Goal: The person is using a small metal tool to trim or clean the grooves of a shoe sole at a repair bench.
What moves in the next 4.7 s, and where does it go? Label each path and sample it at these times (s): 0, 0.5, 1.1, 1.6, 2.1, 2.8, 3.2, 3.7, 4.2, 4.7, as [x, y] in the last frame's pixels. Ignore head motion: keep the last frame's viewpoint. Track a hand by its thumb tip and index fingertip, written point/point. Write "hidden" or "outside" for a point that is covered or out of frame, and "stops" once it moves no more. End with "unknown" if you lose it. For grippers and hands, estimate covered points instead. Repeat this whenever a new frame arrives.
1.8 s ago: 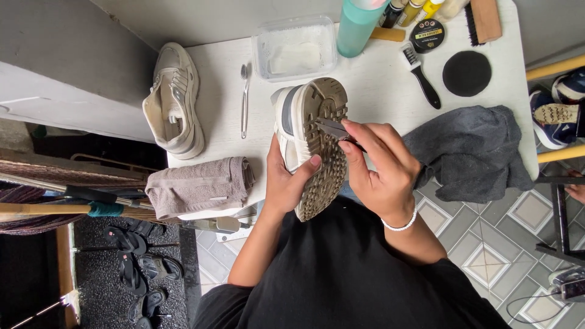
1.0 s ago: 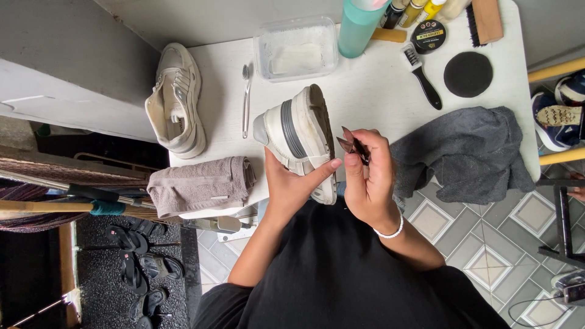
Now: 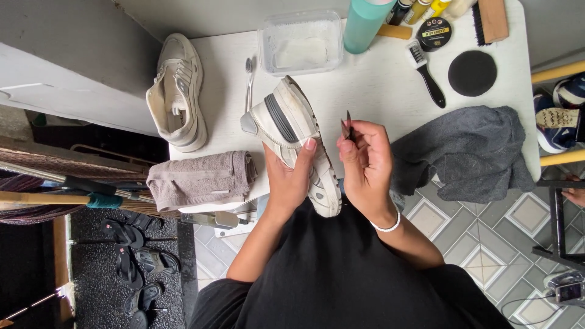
white sneaker with grey heel stripe: [296, 142] [295, 138] [303, 134] stops
small metal thread snips: [348, 131] [338, 143] [341, 148] [340, 147] [340, 147] [345, 147] [344, 152] [341, 149] stops
left hand: [312, 142]/[278, 114] [321, 145]/[289, 117] [328, 151]/[310, 124] [328, 150]/[317, 125] [329, 148]/[320, 130] [326, 150]/[315, 127] stops
right hand: [348, 139]/[347, 125] [333, 146]/[335, 130] [337, 149]/[338, 137] [337, 150]/[337, 140] [339, 149]/[336, 139] [342, 148]/[342, 138] [340, 151]/[338, 142] stops

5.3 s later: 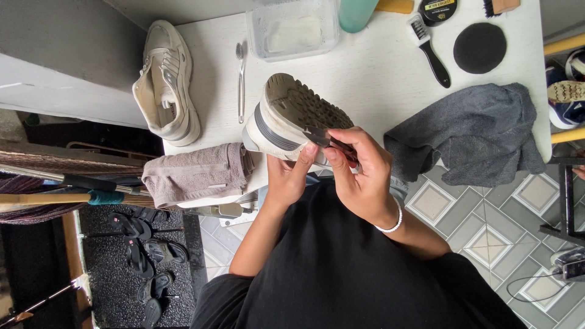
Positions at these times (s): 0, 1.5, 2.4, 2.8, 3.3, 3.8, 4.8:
small metal thread snips: [331, 142] [331, 143] [346, 134] [342, 138] [336, 142] [333, 138] [338, 138]
left hand: [314, 143]/[298, 113] [316, 143]/[310, 116] [315, 140]/[303, 111] [316, 141]/[304, 113] [321, 144]/[310, 117] [324, 145]/[310, 114] [325, 144]/[305, 114]
right hand: [329, 144]/[328, 132] [329, 144]/[329, 133] [346, 136]/[344, 126] [337, 141]/[339, 127] [332, 143]/[335, 130] [329, 143]/[331, 129] [335, 140]/[333, 128]

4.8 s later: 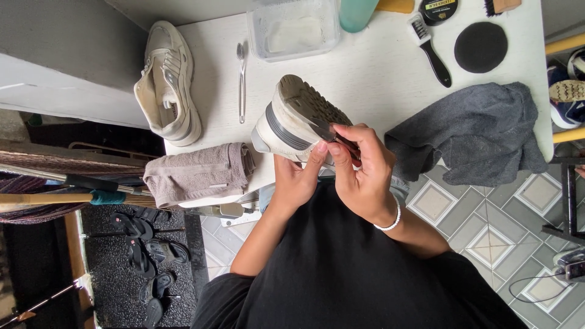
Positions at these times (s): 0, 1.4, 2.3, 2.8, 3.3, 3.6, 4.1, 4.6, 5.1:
small metal thread snips: [338, 137] [335, 139] [337, 138] [340, 139] [339, 138] [343, 137] [355, 140] [343, 142] [343, 142]
left hand: [325, 144]/[306, 113] [332, 147]/[314, 116] [333, 147]/[317, 117] [338, 148]/[318, 117] [340, 147]/[321, 116] [338, 147]/[320, 116] [340, 150]/[320, 116] [339, 153]/[321, 121] [337, 153]/[321, 125]
right hand: [335, 140]/[334, 128] [331, 142]/[331, 129] [334, 143]/[337, 129] [336, 143]/[339, 131] [336, 142]/[339, 128] [341, 139]/[341, 128] [346, 140]/[348, 125] [337, 146]/[340, 130] [338, 146]/[342, 132]

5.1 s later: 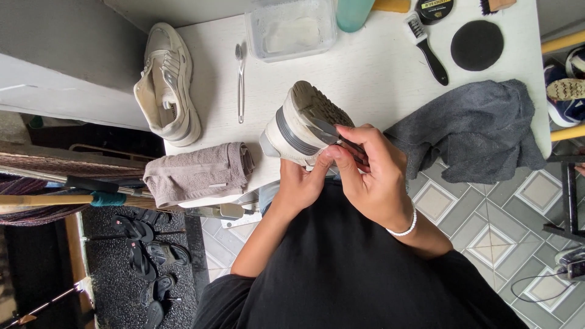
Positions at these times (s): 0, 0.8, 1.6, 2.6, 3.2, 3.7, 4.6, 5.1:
white sneaker with grey heel stripe: [308, 126] [312, 128] [312, 128] [310, 131] [311, 130] [313, 130] [315, 134] [317, 135]
small metal thread snips: [340, 139] [349, 143] [347, 143] [345, 145] [347, 145] [364, 142] [352, 149] [356, 151]
left hand: [335, 151]/[319, 124] [342, 154]/[329, 128] [342, 154]/[325, 125] [342, 154]/[327, 128] [342, 153]/[326, 125] [348, 153]/[333, 129] [343, 155]/[329, 128] [347, 157]/[337, 134]
right hand: [335, 143]/[339, 129] [343, 148]/[347, 134] [344, 145]/[348, 134] [342, 148]/[347, 135] [342, 147]/[349, 138] [360, 146]/[364, 134] [345, 150]/[353, 140] [346, 155]/[356, 143]

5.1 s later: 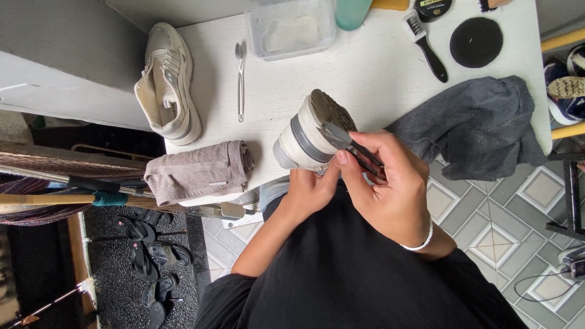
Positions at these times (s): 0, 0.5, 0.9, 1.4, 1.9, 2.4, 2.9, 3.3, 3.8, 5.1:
white sneaker with grey heel stripe: [315, 133] [314, 132] [314, 132] [318, 134] [318, 136] [317, 136] [317, 136] [320, 137] [322, 140] [298, 162]
small metal thread snips: [353, 147] [351, 147] [350, 146] [361, 147] [356, 150] [354, 150] [366, 147] [356, 153] [358, 157] [516, 40]
left hand: [345, 154]/[335, 131] [343, 155]/[334, 133] [343, 154]/[332, 132] [349, 156]/[341, 133] [348, 157]/[341, 134] [349, 155]/[341, 131] [348, 156]/[340, 137] [348, 157]/[343, 137] [351, 158]/[345, 139] [272, 135]/[286, 123]
right hand: [343, 150]/[353, 139] [344, 149]/[350, 137] [344, 149]/[351, 137] [352, 151]/[361, 140] [347, 153]/[355, 140] [349, 151]/[355, 142] [360, 149]/[366, 139] [352, 155]/[356, 142] [356, 156]/[358, 149] [487, 36]/[516, 32]

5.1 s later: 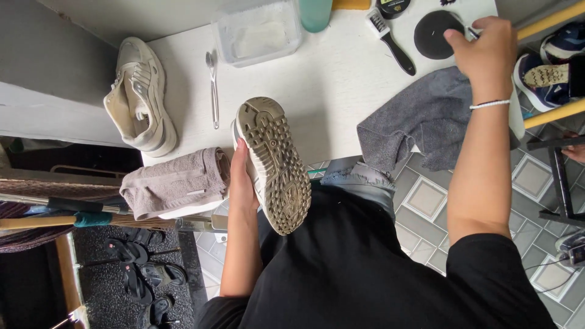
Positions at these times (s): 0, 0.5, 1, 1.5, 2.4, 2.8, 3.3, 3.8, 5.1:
white sneaker with grey heel stripe: [272, 165] [268, 171] [279, 172] [279, 174] [284, 173] [284, 176] [283, 177] [270, 181] [237, 189]
small metal thread snips: [474, 33] [572, 9] [498, 10] [557, 2] [477, 3] [544, 15] [417, 46] [411, 61] [341, 150]
round black pad: [439, 35] [565, 19] [456, 30] [518, 7] [434, 12] [492, 20] [397, 39] [396, 51] [323, 135]
left hand: [242, 140]/[258, 128] [236, 148]/[254, 137] [249, 149]/[266, 137] [248, 151]/[264, 137] [257, 149]/[273, 137] [257, 152]/[270, 141] [255, 153]/[269, 141] [237, 162]/[252, 150] [192, 179]/[215, 160]
right hand: [447, 31]/[473, 26] [555, 26]/[558, 38] [472, 19]/[497, 27] outside outside [521, 7]/[536, 30] [408, 42]/[417, 43] [411, 58]/[416, 60] [352, 136]/[336, 136]

